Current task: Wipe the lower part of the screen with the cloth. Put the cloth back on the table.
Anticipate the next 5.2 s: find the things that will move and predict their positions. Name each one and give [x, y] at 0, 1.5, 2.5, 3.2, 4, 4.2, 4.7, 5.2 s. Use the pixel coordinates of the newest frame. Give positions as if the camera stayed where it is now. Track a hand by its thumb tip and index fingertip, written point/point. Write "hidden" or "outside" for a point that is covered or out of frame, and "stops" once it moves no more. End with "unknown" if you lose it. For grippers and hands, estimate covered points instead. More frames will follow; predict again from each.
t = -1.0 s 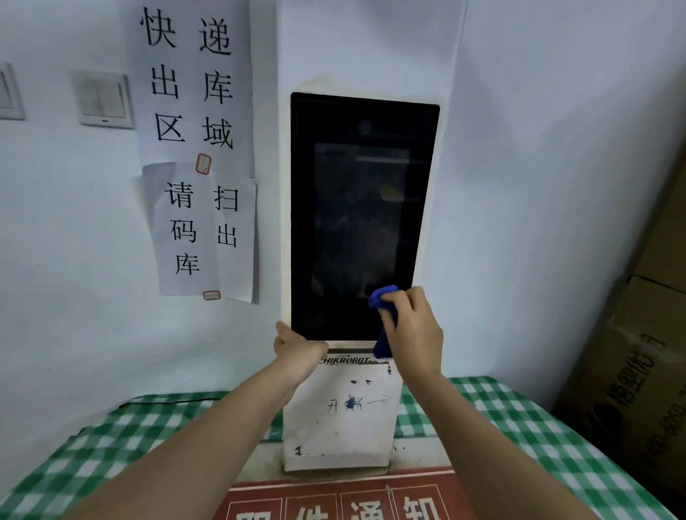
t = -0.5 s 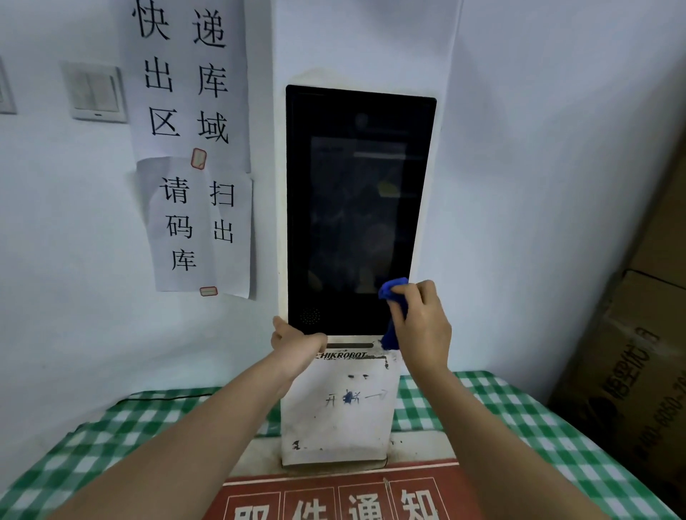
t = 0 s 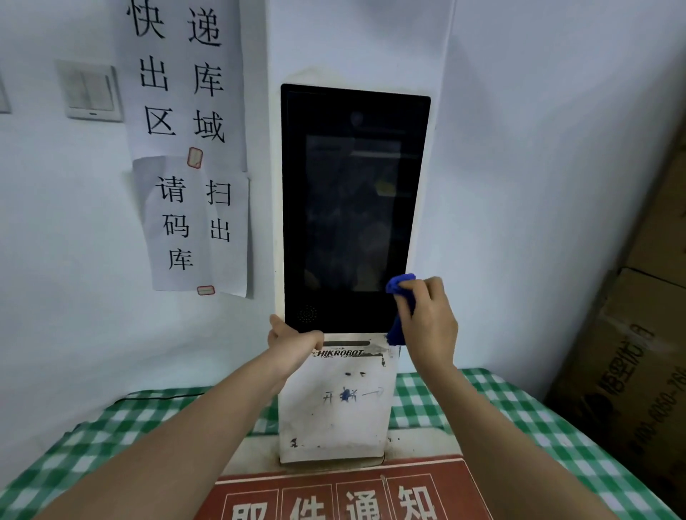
blue cloth: [400, 302] [362, 457] outside [432, 436] [269, 361] [264, 350] [412, 357] [451, 408]
left hand: [316, 344]/[282, 322] [356, 457]/[367, 453] outside/[464, 519] [423, 423]/[450, 426] [260, 439]/[270, 436] [256, 442]/[266, 440] [324, 446]/[330, 445] [449, 384]/[442, 384]
right hand: [401, 292]/[402, 285] [369, 403]/[361, 405] [453, 480]/[460, 483] [431, 413]/[425, 398] [277, 349]/[280, 338] [270, 345]/[268, 332] [423, 351]/[421, 340] [450, 374]/[449, 376]

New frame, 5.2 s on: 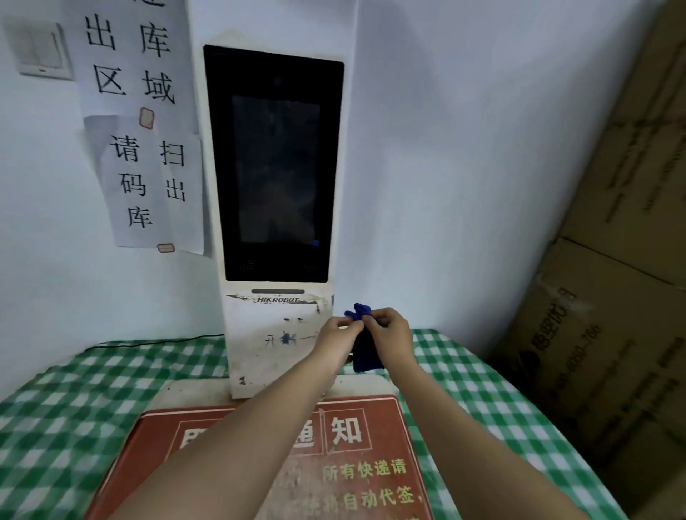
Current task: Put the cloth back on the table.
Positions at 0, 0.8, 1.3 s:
blue cloth: [364, 341] [434, 386] [437, 419]
left hand: [361, 320]/[359, 323] [407, 380]/[419, 371] [429, 419]/[416, 402]
right hand: [367, 314]/[366, 316] [447, 363]/[452, 355] [456, 410]/[450, 398]

